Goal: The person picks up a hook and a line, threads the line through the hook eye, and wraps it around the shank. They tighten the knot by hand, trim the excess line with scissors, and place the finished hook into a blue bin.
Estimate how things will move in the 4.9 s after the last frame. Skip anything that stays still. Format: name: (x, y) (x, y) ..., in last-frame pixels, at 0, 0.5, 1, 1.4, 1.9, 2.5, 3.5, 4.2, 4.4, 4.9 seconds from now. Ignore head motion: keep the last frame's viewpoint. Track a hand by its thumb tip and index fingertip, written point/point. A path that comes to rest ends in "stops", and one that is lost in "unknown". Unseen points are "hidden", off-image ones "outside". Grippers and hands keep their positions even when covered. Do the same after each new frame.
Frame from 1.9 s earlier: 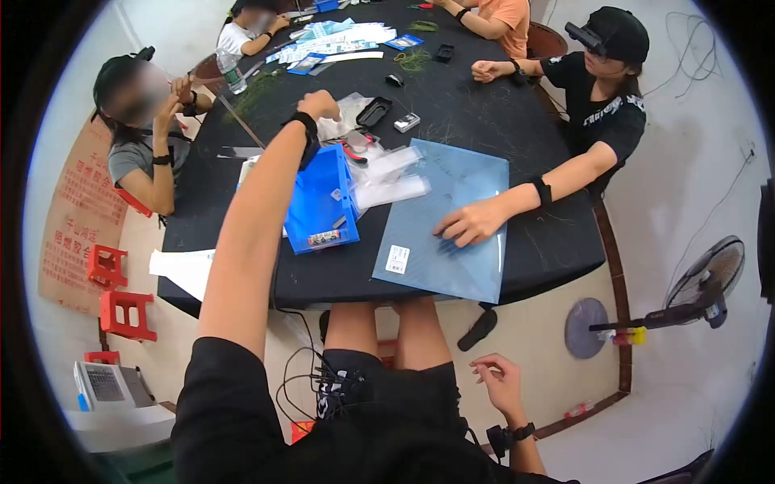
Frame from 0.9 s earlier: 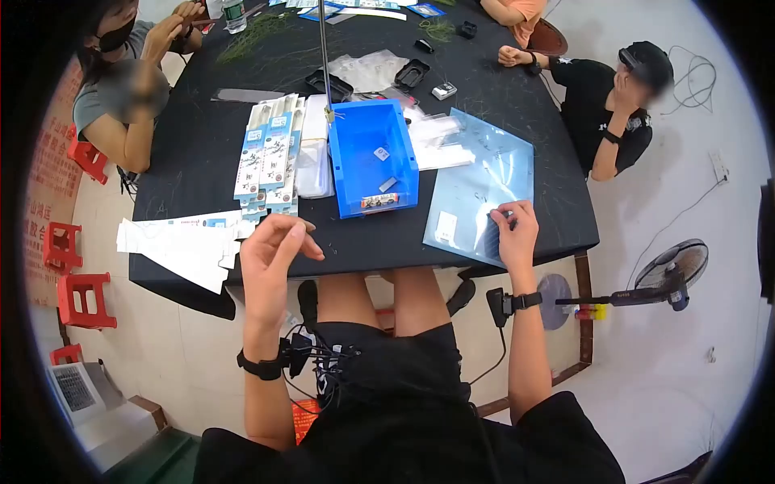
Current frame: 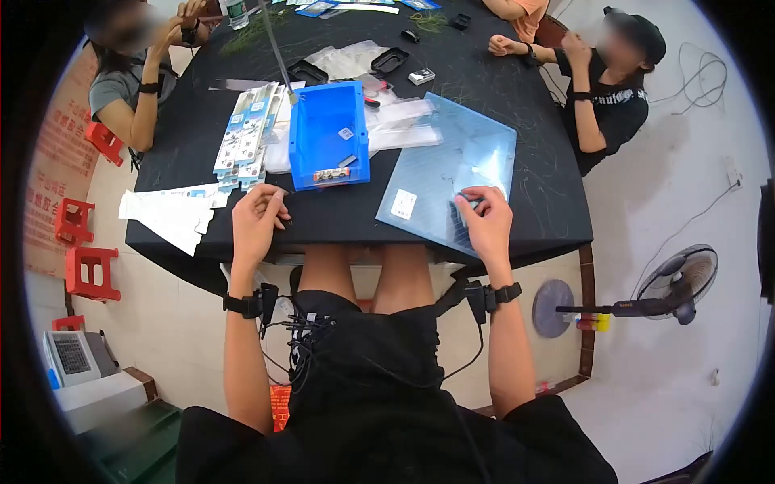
left hand: (281, 193)/(284, 195) (283, 192)/(285, 194) (282, 198)/(286, 199) (278, 200)/(284, 203) (279, 198)/(285, 199) (278, 198)/(283, 198) (287, 199)/(291, 199) (285, 205)/(289, 206) (286, 206)/(289, 208) (327, 190)/(321, 152)
right hand: (463, 199)/(467, 194) (466, 197)/(471, 196) (458, 200)/(461, 199) (479, 195)/(480, 197) (459, 213)/(466, 209) (468, 217)/(469, 219) (470, 241)/(462, 245) (397, 196)/(394, 199) (394, 205)/(388, 210) (370, 179)/(360, 182)

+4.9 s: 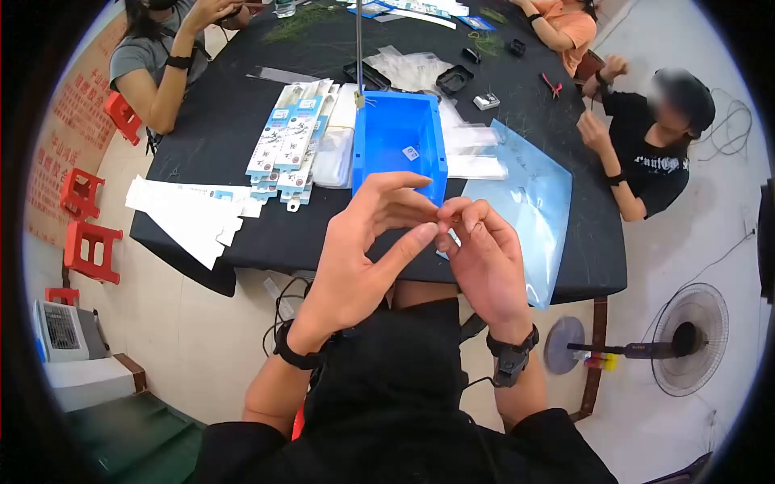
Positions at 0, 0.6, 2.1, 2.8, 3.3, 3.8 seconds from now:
small metal fishing hook: hidden (478, 235) (504, 196) (509, 174) (512, 225) (502, 226)
thin green fishing line: (440, 225) (430, 248) (446, 196) (465, 168) (479, 241) (436, 231)
left hand: (428, 231)/(423, 181) (404, 249)/(397, 228) (402, 174)/(427, 172) (421, 142)/(444, 140) unknown
right hand: (478, 225)/(463, 225) (496, 231)/(485, 237) (513, 191)/(498, 197) (507, 174)/(498, 176) (514, 226)/(504, 229) (502, 225)/(494, 228)

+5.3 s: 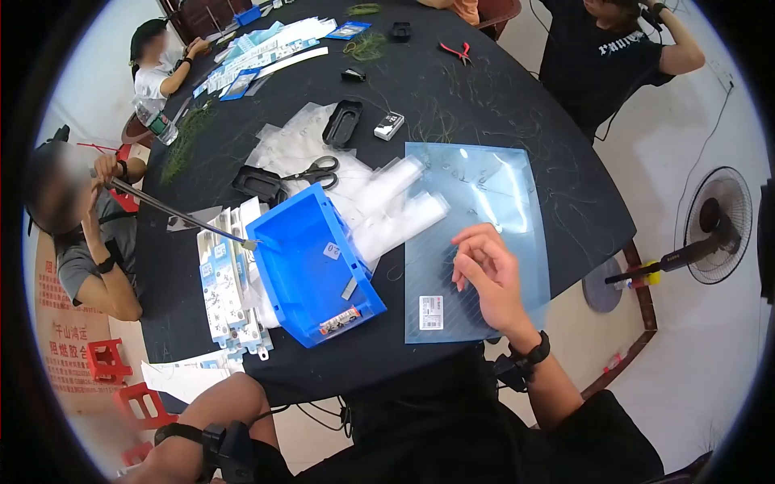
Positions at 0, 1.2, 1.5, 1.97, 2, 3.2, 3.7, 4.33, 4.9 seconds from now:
small metal fishing hook: hidden hidden (402, 77) (134, 37) (140, 34) (152, 102) (140, 131) (162, 157) (164, 206)
thin green fishing line: hidden hidden (288, 269) (125, 126) (129, 125) (136, 104) (132, 135) (133, 140) (127, 160)
right hand: (458, 258)/(457, 259) (483, 263)/(478, 260) (383, 70)/(318, 103) (123, 37)/(123, 63) (129, 35)/(129, 61) (158, 89)/(160, 87) (141, 110)/(146, 89) (163, 100)/(162, 106) (144, 186)/(151, 170)

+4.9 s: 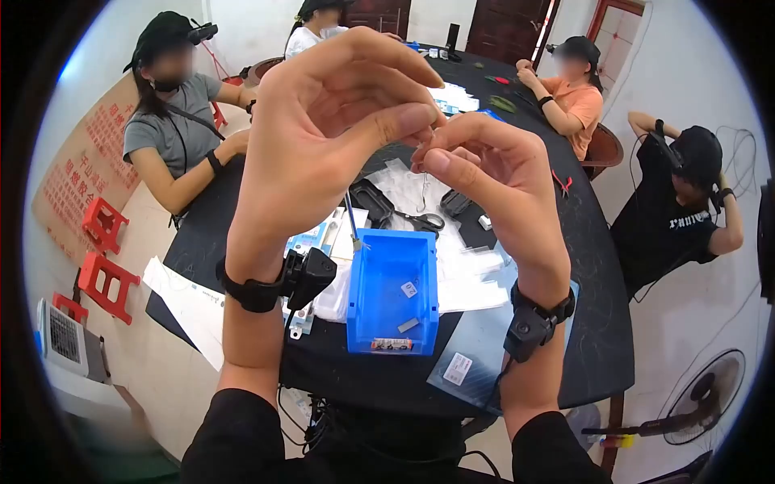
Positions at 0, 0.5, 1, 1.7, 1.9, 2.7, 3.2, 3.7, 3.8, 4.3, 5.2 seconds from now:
small metal fishing hook: (423, 185) (403, 187) (399, 177) (398, 183) (403, 183) (401, 188) (443, 183) (487, 165) (490, 164) (475, 146) (487, 131)
thin green fishing line: (430, 138) (411, 141) (406, 140) (404, 140) (407, 139) (405, 138) (421, 127) (430, 98) (429, 97) (419, 110) (440, 139)
left hand: (425, 113)/(427, 75) (409, 107)/(408, 65) (404, 107)/(404, 65) (401, 103)/(403, 63) (398, 101)/(400, 60) (398, 101)/(400, 63) (384, 92)/(385, 65) (381, 85)/(390, 74) (374, 80)/(384, 68) (352, 76)/(357, 57) (388, 139)/(397, 51)
right hand: (428, 164)/(421, 154) (414, 167)/(409, 160) (409, 170)/(404, 165) (409, 178)/(400, 169) (418, 171)/(406, 155) (400, 188)/(392, 158) (435, 179)/(424, 124) (485, 158)/(471, 116) (490, 157)/(478, 115) (488, 145)/(477, 103) (501, 137)/(492, 90)

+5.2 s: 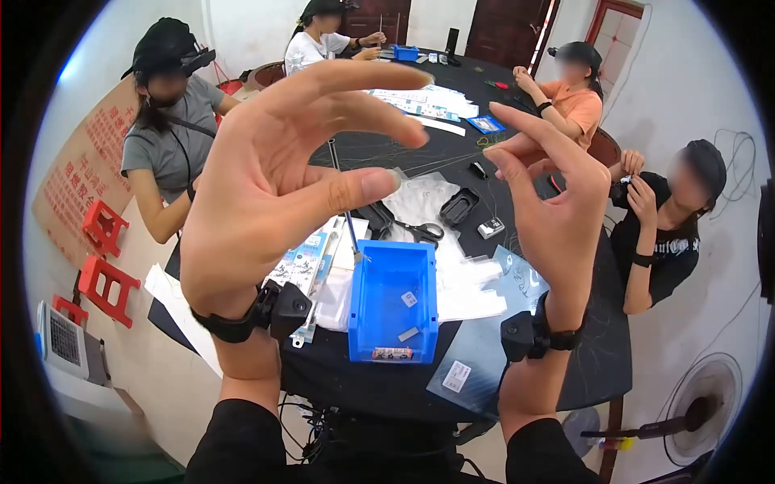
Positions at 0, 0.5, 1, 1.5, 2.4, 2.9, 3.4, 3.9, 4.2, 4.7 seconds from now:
small metal fishing hook: (487, 152) (493, 173) (501, 203) (503, 234) (474, 185) (482, 210) (451, 211) (423, 183) (419, 180) (408, 173)
thin green fishing line: (441, 165) (391, 180) (432, 113) (458, 210) (474, 184) (481, 205) (452, 208) (423, 180) (419, 177) (408, 171)
left hand: (389, 171)/(398, 76) (281, 136)/outside (457, 193)/outside (438, 193)/(472, 182) (427, 184)/(454, 174) (450, 207)/(459, 200) (426, 208)/(432, 199) (400, 181)/(406, 173) (396, 179)/(404, 171) (384, 171)/(390, 162)
right hand: (501, 158)/(492, 112) (490, 280)/(572, 51) (507, 199)/(552, 57) (508, 248)/(497, 87) (503, 136)/(491, 135) (448, 302)/(448, 300) (459, 463)/(455, 461) (445, 472)/(445, 465) (441, 469)/(447, 457) (444, 461)/(451, 454)

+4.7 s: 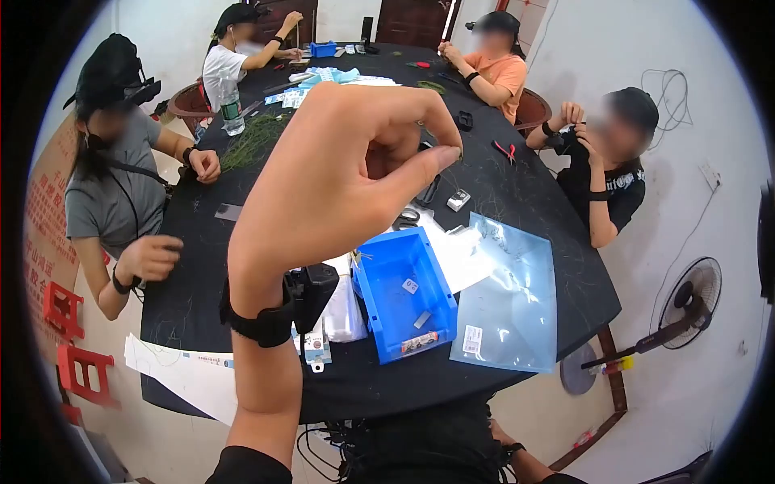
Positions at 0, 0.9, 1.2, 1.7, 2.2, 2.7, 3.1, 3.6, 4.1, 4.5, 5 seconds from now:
small metal fishing hook: (461, 155) (450, 154) (451, 159) (438, 146) (447, 135) (426, 130) (432, 131) (446, 134) (455, 138) (466, 81) hidden
thin green fishing line: (461, 152) (450, 152) (451, 156) (437, 144) (447, 133) (426, 128) (432, 129) (446, 133) (454, 136) (466, 78) hidden
red-handled cutters: (506, 151) (506, 151) (506, 151) (506, 151) (506, 151) (506, 151) (506, 151) (499, 148) (510, 135) (525, 84) (398, 172)
left hand: (436, 156)/(439, 147) (426, 157)/(428, 148) (425, 158)/(428, 148) (429, 151)/(429, 143) (416, 144)/(424, 130) (400, 138)/(405, 125) (406, 141)/(408, 127) (405, 142)/(411, 130) (426, 140)/(435, 130) (450, 92)/(448, 84) (333, 59)/(356, 70)
right hand: (477, 430)/(479, 422) (484, 430)/(489, 429) (483, 433)/(486, 431) (531, 396)/(528, 396) (434, 255)/(420, 233) (424, 261)/(418, 251) (500, 164)/(501, 164) (501, 156)/(501, 145) (506, 140)/(511, 137) (559, 85)/(562, 94) (461, 170)/(473, 170)

